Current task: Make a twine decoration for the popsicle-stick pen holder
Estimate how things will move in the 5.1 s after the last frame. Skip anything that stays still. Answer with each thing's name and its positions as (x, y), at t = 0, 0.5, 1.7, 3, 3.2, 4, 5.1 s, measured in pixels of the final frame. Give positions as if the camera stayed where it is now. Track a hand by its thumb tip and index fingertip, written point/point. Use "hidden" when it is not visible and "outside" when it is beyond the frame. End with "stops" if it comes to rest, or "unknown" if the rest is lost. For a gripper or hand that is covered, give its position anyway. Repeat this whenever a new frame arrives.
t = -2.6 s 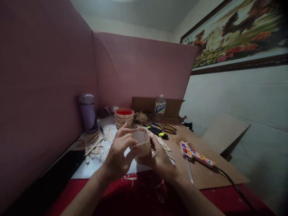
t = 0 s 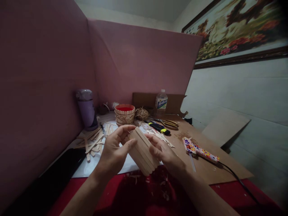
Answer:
popsicle-stick pen holder: (143, 151) (138, 143) (141, 141) (140, 142) (140, 143) (142, 142) (156, 149)
left hand: (136, 138)/(136, 128) (132, 132)/(126, 123) (132, 133)/(127, 119) (132, 132)/(131, 138) (131, 132)/(130, 140) (132, 134)/(129, 143) (147, 173)/(153, 174)
right hand: (150, 148)/(142, 135) (144, 151)/(141, 137) (147, 150)/(144, 133) (145, 155)/(145, 132) (146, 156)/(144, 133) (150, 152)/(146, 132) (157, 146)/(160, 129)

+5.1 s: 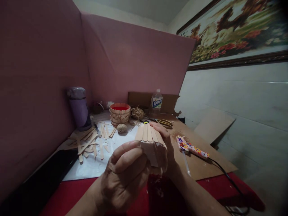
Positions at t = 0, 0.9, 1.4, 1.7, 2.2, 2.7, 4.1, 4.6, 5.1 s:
popsicle-stick pen holder: (151, 148) (151, 145) (143, 139) (139, 140) (136, 140) (133, 138) (129, 137) (130, 139) (131, 141)
left hand: (143, 172)/(148, 172) (139, 159)/(146, 164) (142, 147)/(124, 119) (145, 146)/(139, 125) (135, 135)/(135, 128) (133, 135)/(131, 129) (137, 145)/(125, 126) (136, 147)/(121, 127) unknown
right hand: (152, 145)/(156, 129) (148, 145)/(158, 127) (137, 157)/(145, 132) (135, 161)/(140, 139) (144, 142)/(137, 139) (140, 144)/(135, 136) (142, 143)/(138, 138) (144, 147)/(139, 137) (147, 150)/(139, 138)

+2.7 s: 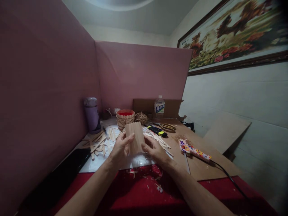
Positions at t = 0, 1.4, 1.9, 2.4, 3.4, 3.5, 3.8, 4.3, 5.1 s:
left hand: (135, 135)/(134, 130) (139, 144)/(129, 128) (139, 147)/(126, 129) unknown
right hand: (141, 143)/(137, 136) (143, 143)/(140, 138) (146, 147)/(141, 138) (148, 150)/(142, 139) (146, 149)/(140, 136) (144, 147)/(140, 135) (143, 143)/(140, 133) (145, 150)/(139, 137) (145, 147)/(141, 137)

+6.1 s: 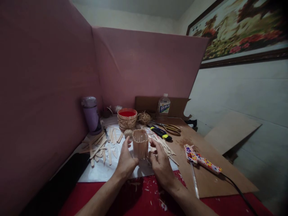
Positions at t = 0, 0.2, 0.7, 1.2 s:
popsicle-stick pen holder: (140, 145) (139, 145) (135, 144) (135, 142)
left hand: (141, 156)/(130, 136) (144, 157)/(137, 135) (142, 151)/(133, 136) (139, 154)/(132, 134)

